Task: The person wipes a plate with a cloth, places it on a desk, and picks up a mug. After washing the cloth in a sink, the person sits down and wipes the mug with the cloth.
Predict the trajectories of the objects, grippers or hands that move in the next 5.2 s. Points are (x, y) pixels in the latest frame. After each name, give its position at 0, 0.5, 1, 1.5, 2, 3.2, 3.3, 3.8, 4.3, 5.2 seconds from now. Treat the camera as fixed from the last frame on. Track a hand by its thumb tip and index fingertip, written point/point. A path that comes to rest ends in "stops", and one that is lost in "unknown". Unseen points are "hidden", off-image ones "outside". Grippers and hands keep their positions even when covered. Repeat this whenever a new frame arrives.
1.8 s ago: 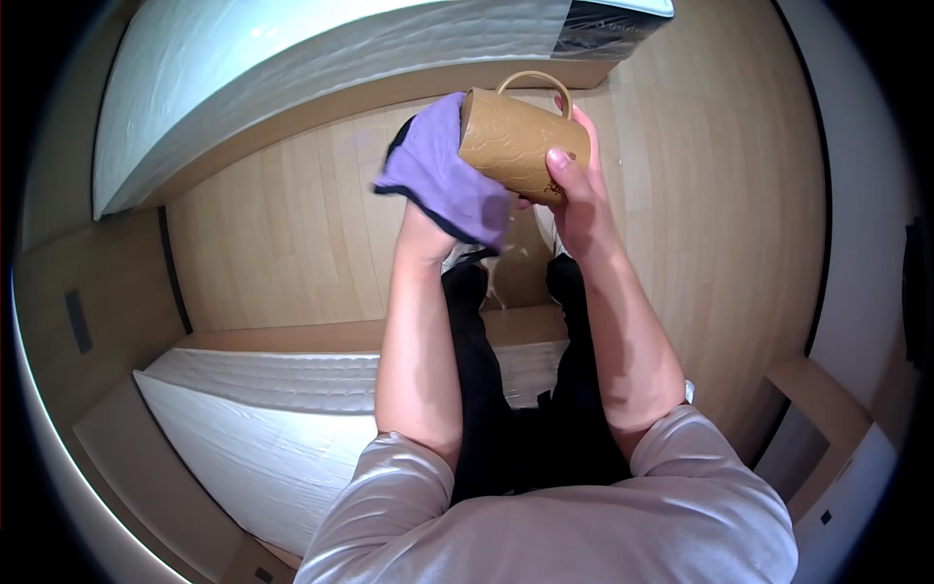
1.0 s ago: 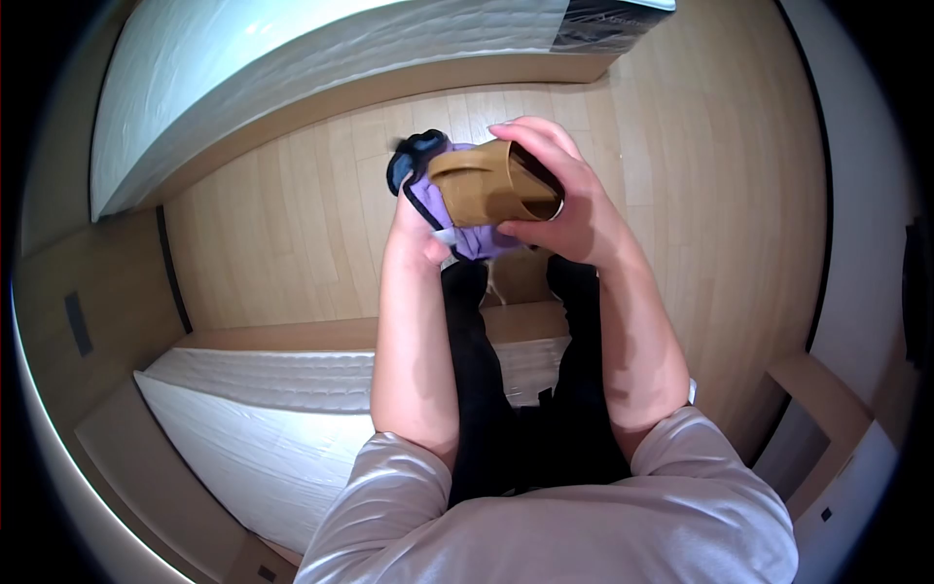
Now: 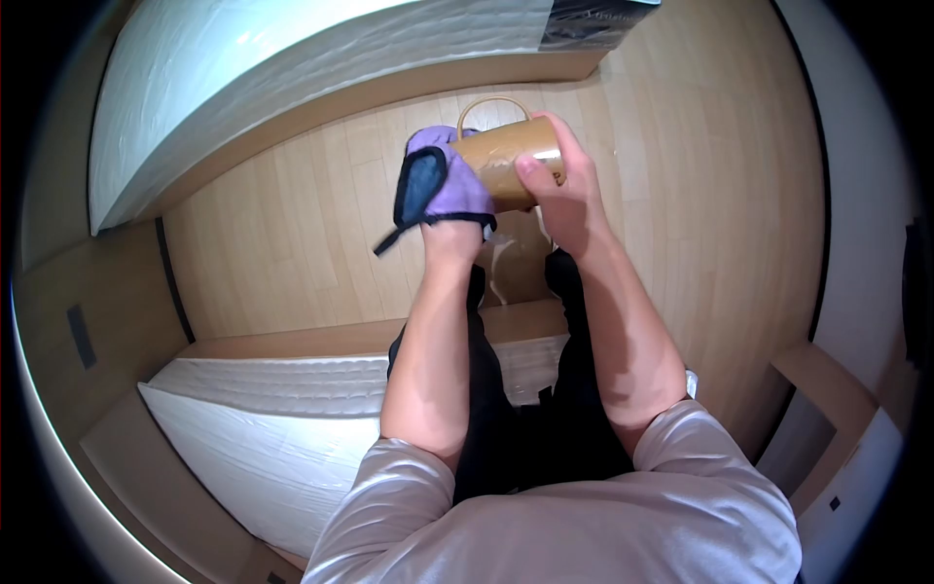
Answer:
tan mug: (511, 162) (481, 175) (528, 143) (515, 149) (521, 164) (541, 162) (537, 163) (523, 178) (534, 176) (523, 180)
purple cloth with black trim: (442, 181) (417, 180) (440, 188) (446, 197) (432, 181) (457, 185) (450, 185) (452, 183) (454, 191) (450, 182)
left hand: (473, 151)/(481, 147) (424, 147)/(454, 142) (506, 174)/(484, 123) (506, 181)/(485, 114) (478, 172)/(481, 129) (509, 200)/(506, 165) (500, 182)/(499, 160) (497, 162)/(498, 154) (498, 186)/(501, 149) (489, 158)/(497, 156)
right hand: (520, 157)/(529, 125) (490, 198)/(508, 120) (591, 128)/(516, 133) (584, 125)/(516, 125) (578, 126)/(534, 135) (592, 117)/(555, 132) (590, 118)/(552, 138) (554, 130)/(532, 162) (579, 123)/(546, 154) (558, 133)/(537, 168)

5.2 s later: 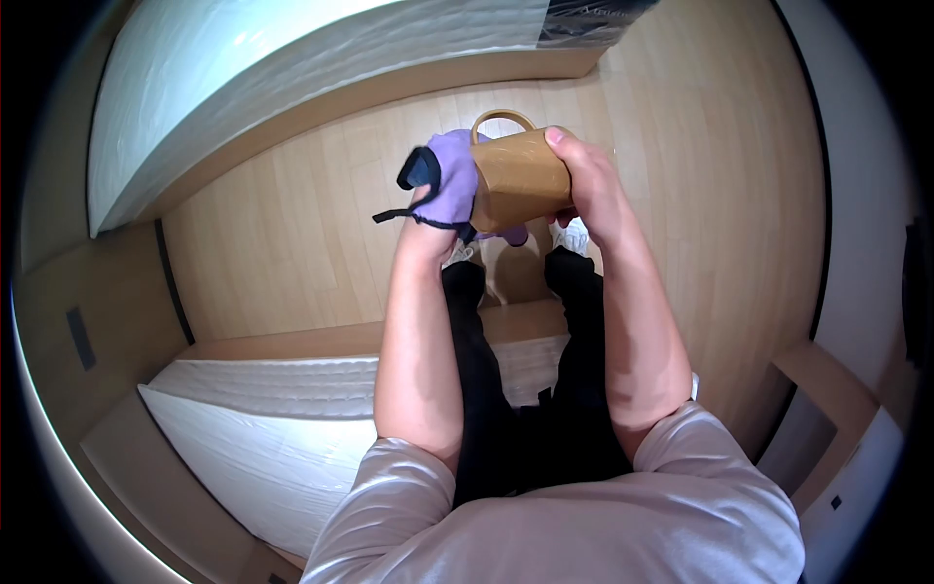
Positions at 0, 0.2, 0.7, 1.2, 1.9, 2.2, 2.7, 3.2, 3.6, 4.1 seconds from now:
tan mug: (520, 178) (518, 174) (532, 163) (513, 159) (512, 123) (494, 148) (529, 131) (516, 142) (524, 161) (525, 177)
purple cloth with black trim: (445, 181) (432, 177) (466, 187) (441, 182) (463, 171) (435, 183) (463, 181) (446, 172) (458, 172) (457, 184)
left hand: (485, 156)/(493, 154) (453, 146)/(467, 139) (499, 189)/(501, 144) (453, 143)/(475, 144) (518, 142)/(501, 103) (496, 159)/(457, 114) (540, 162)/(524, 117) (480, 158)/(483, 159) (475, 169)/(482, 160) (472, 147)/(474, 153)
right hand: (554, 129)/(534, 166) (565, 127)/(531, 156) (579, 120)/(546, 143) (546, 129)/(531, 124) (533, 142)/(563, 79) (507, 184)/(523, 89) (552, 128)/(566, 92) (489, 178)/(550, 89) (508, 175)/(542, 100) (506, 189)/(536, 122)

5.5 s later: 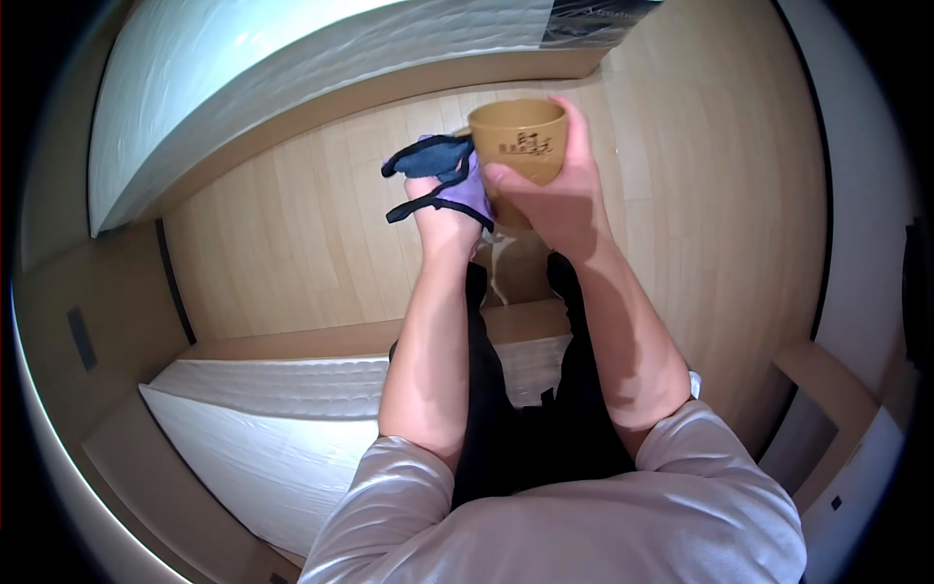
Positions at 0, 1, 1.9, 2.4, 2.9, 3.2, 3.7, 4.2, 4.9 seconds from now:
tan mug: (520, 152) (519, 163) (552, 133) (519, 159) (495, 154) (492, 168) (478, 180) (520, 145) (494, 186)
purple cloth with black trim: (447, 177) (483, 230) (473, 191) (460, 205) (451, 179) (436, 182) (417, 188) (468, 176) (431, 180)
left hand: (473, 151)/(470, 140) (493, 167)/(510, 173) (522, 179)/(512, 158) (532, 180)/(523, 134) (499, 157)/(467, 119) (469, 146)/(473, 142) (410, 154)/(479, 132) (522, 163)/(515, 145) (422, 131)/(464, 115)
right hand: (497, 165)/(543, 107) (513, 208)/(529, 115) (551, 123)/(570, 91) (560, 126)/(519, 108) (500, 150)/(511, 106) (482, 183)/(501, 119) (476, 214)/(490, 134) (546, 129)/(545, 114) (494, 172)/(491, 140)

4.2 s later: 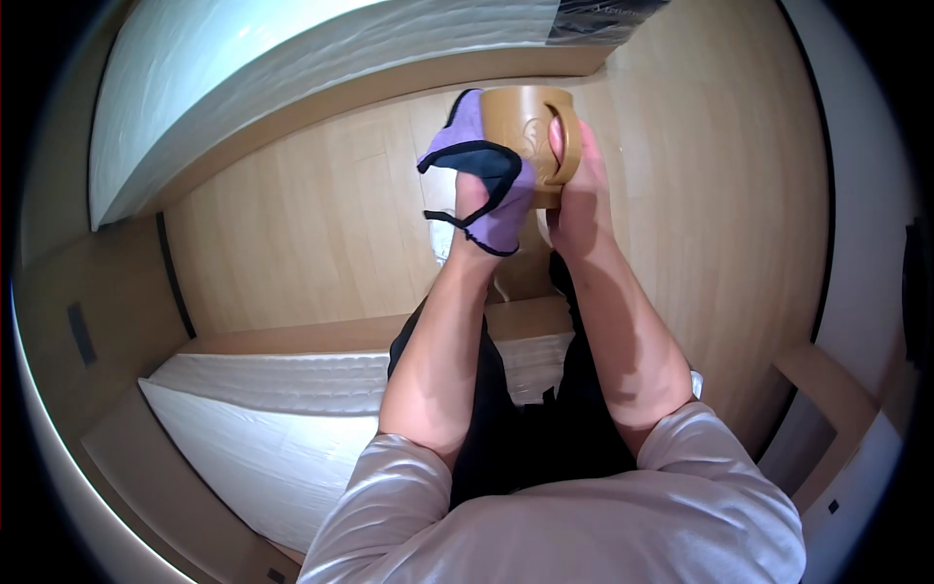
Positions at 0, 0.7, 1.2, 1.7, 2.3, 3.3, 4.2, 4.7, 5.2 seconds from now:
tan mug: (528, 142) (501, 182) (510, 167) (473, 156) (517, 124) (485, 143) (521, 179) (563, 243) (508, 192)
purple cloth with black trim: (476, 172) (438, 176) (428, 180) (404, 179) (455, 177) (450, 198) (459, 162) (495, 209) (458, 171)
left hand: (531, 159)/(523, 141) (429, 126)/(472, 110) (450, 124)/(464, 108) (386, 128)/(445, 114) (523, 135)/(505, 103) (433, 137)/(469, 113) (473, 150)/(488, 155) (515, 180)/(510, 174) (516, 169)/(517, 156)
right hand: (555, 126)/(554, 111) (502, 169)/(499, 136) (558, 123)/(519, 140) (466, 205)/(504, 112) (581, 123)/(519, 113) (488, 169)/(538, 112) (525, 188)/(536, 147) (551, 179)/(552, 223) (521, 197)/(526, 154)

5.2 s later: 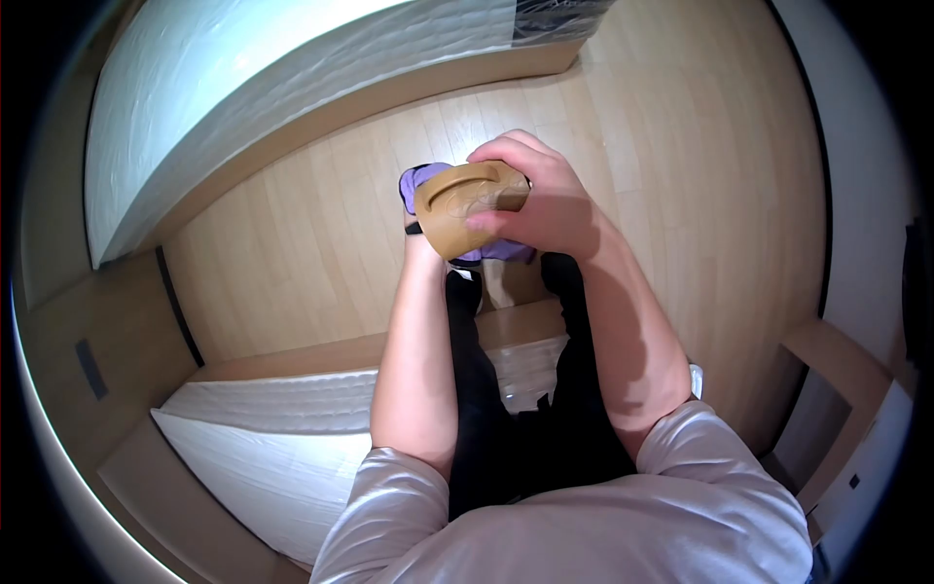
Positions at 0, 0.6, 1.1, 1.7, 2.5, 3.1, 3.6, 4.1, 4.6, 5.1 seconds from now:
tan mug: (467, 207) (504, 136) (494, 145) (471, 194) (516, 203) (502, 193) (473, 196) (496, 188) (538, 182) (464, 183)
purple cloth with black trim: (423, 190) (410, 223) (384, 200) (418, 230) (501, 248) (445, 248) (409, 221) (436, 222) (500, 210) (411, 204)
left hand: (480, 181)/(482, 167) (406, 186)/(438, 170) (418, 163)/(430, 119) (467, 221)/(457, 191) (516, 263)/(532, 241) (473, 190)/(494, 174) (404, 174)/(462, 154) (474, 178)/(479, 173) (540, 236)/(522, 192) (410, 155)/(457, 143)
right hand: (480, 212)/(482, 167) (565, 122)/(543, 95) (500, 154)/(512, 108) (469, 208)/(470, 154) (501, 169)/(513, 173) (516, 173)/(511, 143) (488, 201)/(482, 163) (496, 161)/(503, 139) (518, 148)/(520, 159) (492, 171)/(464, 114)

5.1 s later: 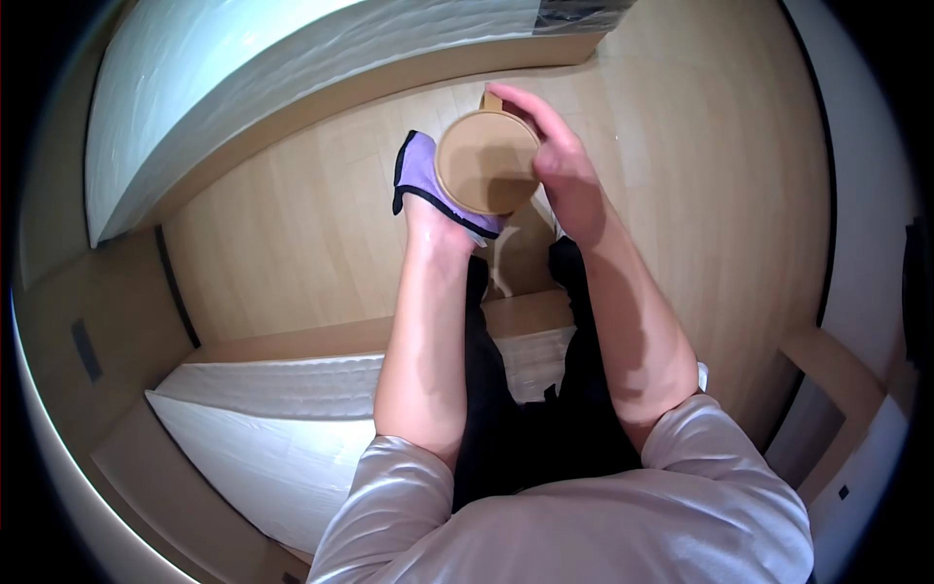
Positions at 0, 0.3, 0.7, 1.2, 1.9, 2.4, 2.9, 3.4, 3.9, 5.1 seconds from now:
tan mug: (489, 162) (492, 163) (506, 119) (480, 170) (489, 159) (535, 155) (551, 121) (498, 146) (486, 179) (524, 179)
purple cloth with black trim: (429, 182) (438, 185) (464, 156) (418, 184) (444, 159) (463, 146) (441, 171) (483, 227) (436, 230) (495, 243)
left hand: (431, 131)/(480, 123) (452, 132)/(483, 121) (507, 144)/(485, 115) (424, 114)/(505, 114) (480, 143)/(493, 142) (497, 129)/(507, 113) (402, 122)/(461, 110) (513, 178)/(510, 144) (510, 201)/(506, 169) (530, 245)/(528, 185)
right hand: (527, 149)/(495, 91) (500, 177)/(495, 107) (519, 117)/(529, 112) (536, 118)/(509, 109) (466, 170)/(486, 128) (587, 126)/(530, 117) (626, 110)/(592, 90) (549, 135)/(538, 106) (519, 153)/(516, 156) (551, 113)/(518, 117)

